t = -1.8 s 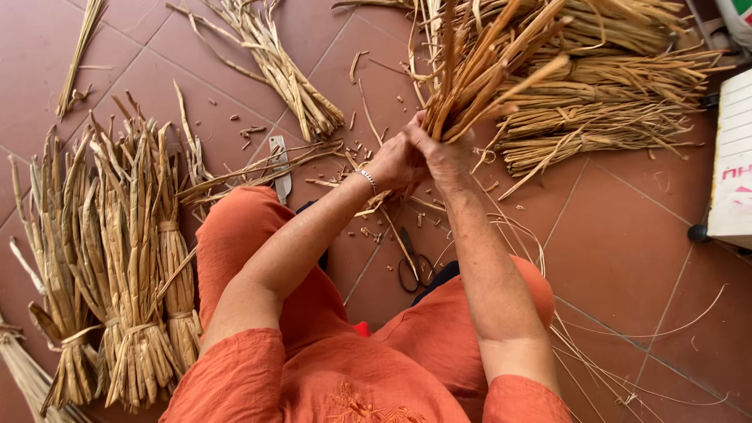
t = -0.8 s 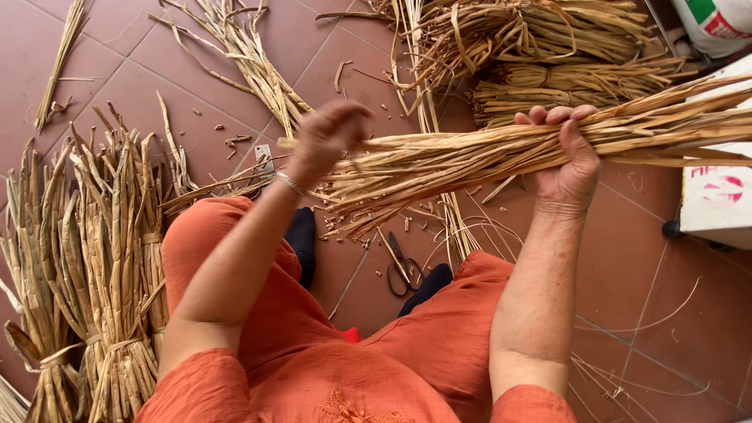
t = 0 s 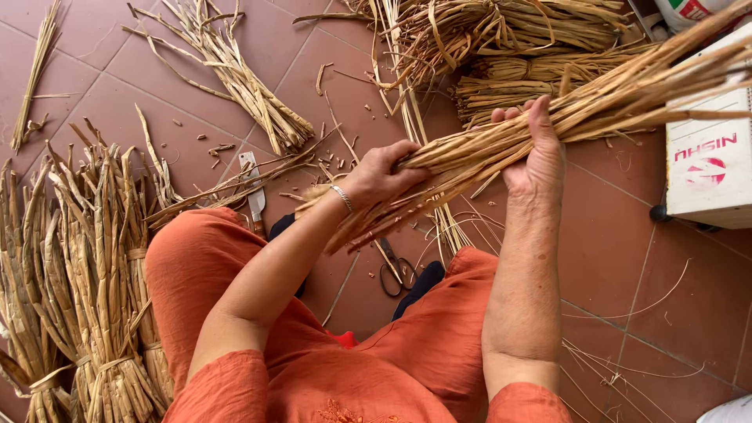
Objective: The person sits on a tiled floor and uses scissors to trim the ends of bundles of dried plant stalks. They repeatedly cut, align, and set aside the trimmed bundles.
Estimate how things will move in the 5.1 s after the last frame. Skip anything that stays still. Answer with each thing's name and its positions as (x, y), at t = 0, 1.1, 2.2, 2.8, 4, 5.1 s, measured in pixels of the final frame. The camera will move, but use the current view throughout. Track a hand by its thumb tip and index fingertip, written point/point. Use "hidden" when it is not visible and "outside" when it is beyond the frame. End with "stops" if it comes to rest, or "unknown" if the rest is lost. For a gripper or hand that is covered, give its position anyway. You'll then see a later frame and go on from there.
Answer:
bundle of dried stalks: (529, 132) (500, 128) (378, 115) (332, 123) (219, 148) (242, 156)
left hand: (427, 175)/(423, 154) (441, 201)/(435, 161) (385, 180)/(398, 168) (362, 126)/(360, 115) (235, 127)/(235, 118) (252, 132)/(267, 136)
right hand: (544, 100)/(531, 106) (489, 104)/(483, 107) (406, 145)/(410, 141) (366, 199)/(392, 124) (306, 277)/(307, 232) (388, 285)/(399, 271)

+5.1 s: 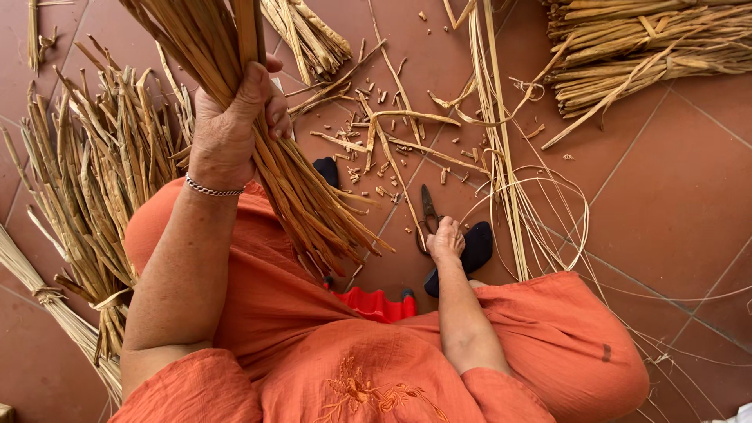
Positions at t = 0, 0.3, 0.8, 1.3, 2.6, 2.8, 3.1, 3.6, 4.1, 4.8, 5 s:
bundle of dried stalks: (244, 106) (249, 113) (317, 65) (380, 97) (415, 107) (421, 111) (420, 105) (426, 118) (427, 117) (419, 122) (413, 133)
black metal scissors: (431, 221) (417, 223) (465, 162) (606, 150) (546, 185) (549, 190) (592, 179) (600, 188) (596, 181) (614, 179) (589, 195)
left hand: (253, 72)/(278, 71) (254, 72)/(279, 71) (357, 89)/(359, 102) (400, 154)/(399, 155) (423, 161)/(430, 144) (424, 162)/(431, 145) (421, 158)/(423, 138) (425, 160)/(422, 137) (423, 152)/(409, 133) (419, 166)/(408, 171) (412, 178)/(409, 186)
right hand: (428, 234)/(443, 219) (422, 233)/(430, 214) (453, 155)/(462, 143) (590, 130)/(580, 52) (520, 145)/(538, 80) (530, 142)/(526, 96) (569, 159)/(563, 80) (577, 153)/(570, 84) (579, 138)/(567, 99) (590, 125)/(589, 79) (553, 159)/(568, 99)

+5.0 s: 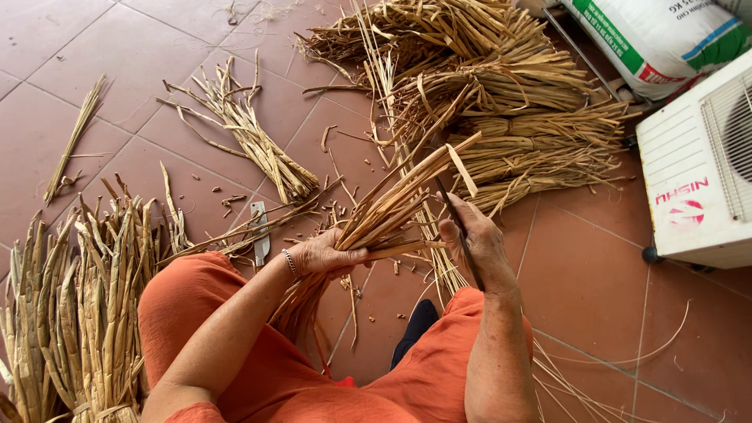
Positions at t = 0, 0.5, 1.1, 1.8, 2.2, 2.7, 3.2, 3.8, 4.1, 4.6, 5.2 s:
bundle of dried stalks: (364, 226) (368, 228) (364, 223) (362, 218) (354, 208) (350, 198) (352, 198) (339, 204) (338, 200) (339, 203) (377, 209)
black metal scissors: (459, 229) (464, 230) (440, 238) (445, 238) (459, 226) (420, 236) (422, 241) (413, 241) (399, 241) (393, 242) (453, 224)
left hand: (366, 255)/(365, 266) (371, 256)/(358, 266) (364, 245)/(346, 271) (359, 234)/(350, 258) (353, 224)/(350, 251) (353, 213)/(355, 233) (353, 216)/(349, 236) (343, 200)/(351, 230) (343, 198)/(352, 228) (344, 202)/(355, 226) (380, 231)/(368, 223)
right hand: (443, 219)/(448, 192) (452, 219)/(446, 203) (422, 234)/(427, 206) (431, 230)/(425, 206) (451, 219)/(439, 207) (404, 230)/(418, 213) (403, 234)/(416, 219) (393, 239)/(405, 218) (376, 243)/(399, 216) (378, 236)/(387, 227) (450, 227)/(436, 208)

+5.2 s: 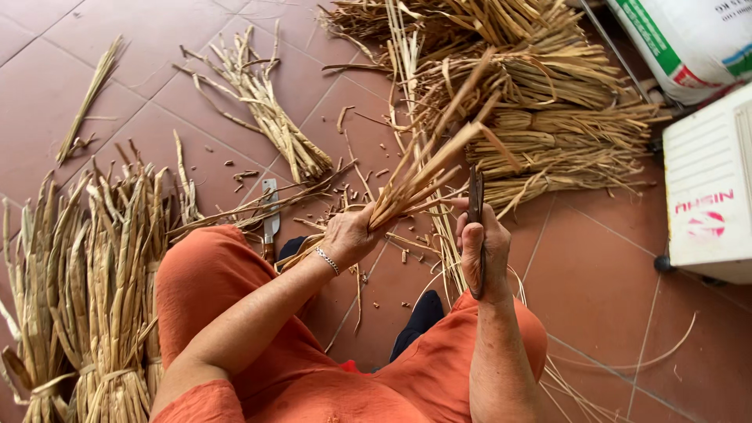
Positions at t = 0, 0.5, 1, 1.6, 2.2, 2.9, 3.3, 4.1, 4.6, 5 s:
bundle of dried stalks: (394, 200) (411, 220) (419, 229) (411, 223) (414, 225) (414, 228) (410, 221) (404, 216) (401, 222) (403, 215)
black metal scissors: (476, 223) (513, 234) (543, 236) (464, 250) (467, 250) (464, 251) (486, 245) (449, 253) stops
left hand: (395, 222)/(383, 213) (389, 239)/(385, 212) (392, 241)/(389, 220) (391, 233)/(392, 207) (391, 236)/(402, 207) (389, 235)/(400, 208) (386, 230)/(394, 202) (379, 227)/(381, 191) (382, 232)/(385, 199) (380, 228)/(381, 198)
right hand: (473, 227)/(457, 205) (511, 225)/(494, 222) (560, 236)/(519, 228) (443, 243)/(463, 241) (446, 242)/(464, 240) (451, 237)/(463, 248) (469, 234)/(487, 242) (433, 252)/(453, 239) (418, 260)/(449, 239) (428, 246)/(443, 243)

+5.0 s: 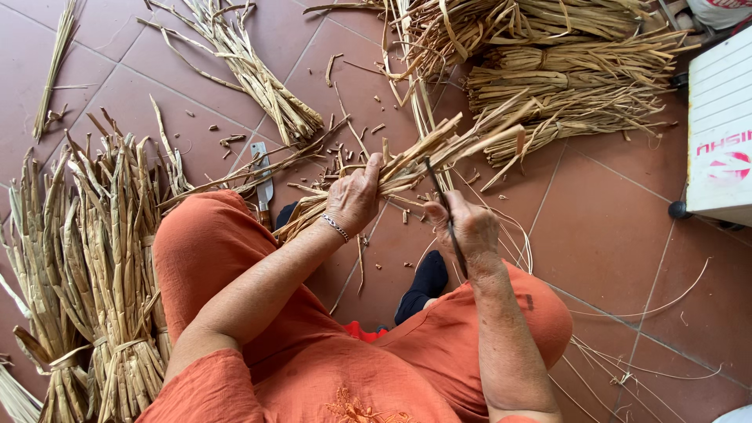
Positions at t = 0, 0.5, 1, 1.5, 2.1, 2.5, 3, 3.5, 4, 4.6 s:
bundle of dried stalks: (399, 172) (396, 169) (397, 170) (386, 148) (352, 148) (212, 124) (162, 135) (257, 146) (240, 152) (215, 149)
black metal scissors: (444, 209) (436, 202) (427, 215) (462, 204) (475, 197) (418, 209) (371, 253) stops
left hand: (376, 187)/(375, 154) (385, 191)/(379, 156) (389, 192)/(382, 158) (395, 183)/(376, 152) (372, 150)/(372, 169) (234, 91)/(230, 87) (138, 95)/(150, 93) (307, 145)/(302, 122) (220, 62)/(226, 76) (168, 70)/(181, 89)
right hand: (426, 204)/(443, 200) (410, 210)/(448, 183) (402, 217)/(432, 198) (449, 198)/(447, 193) (481, 190)/(454, 189) (405, 214)/(421, 196) (364, 262)/(371, 243) (368, 213)/(376, 144) (291, 276)/(281, 222) (255, 313)/(271, 240)

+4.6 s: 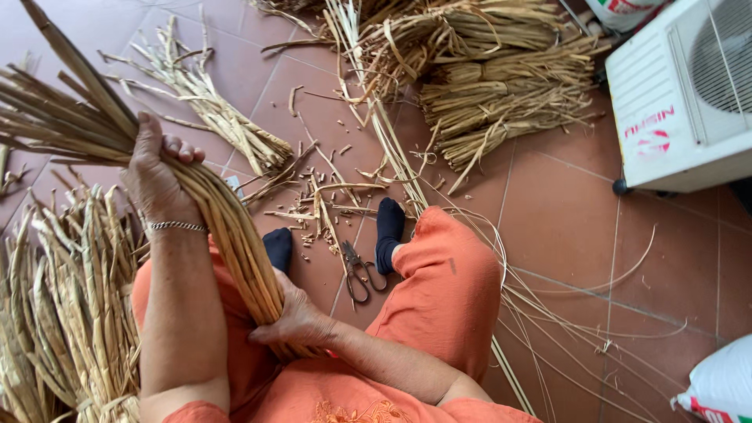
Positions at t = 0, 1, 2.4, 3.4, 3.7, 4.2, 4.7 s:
bundle of dried stalks: (194, 182) (286, 58) (230, 107) stops
bunch of loose thin stalk scraps: (276, 180) (276, 180) (208, 206) (186, 280) (199, 282) (206, 322) (193, 264)
short dried stalk piece: hidden hidden hidden hidden (325, 179) (354, 170) (410, 197)
left hand: (142, 115)/(156, 131) (244, 168)/(243, 169) (244, 230)/(217, 203) (242, 283)/(214, 268) (238, 264)/(208, 238) (208, 324)/(178, 309) (181, 271)/(168, 260)
right hand: (250, 337)/(256, 264) (288, 81)/(284, 64) (292, 199)/(287, 195) (335, 218)/(334, 218) (349, 190)/(342, 183) (369, 177)/(365, 168) (415, 197)/(414, 196)

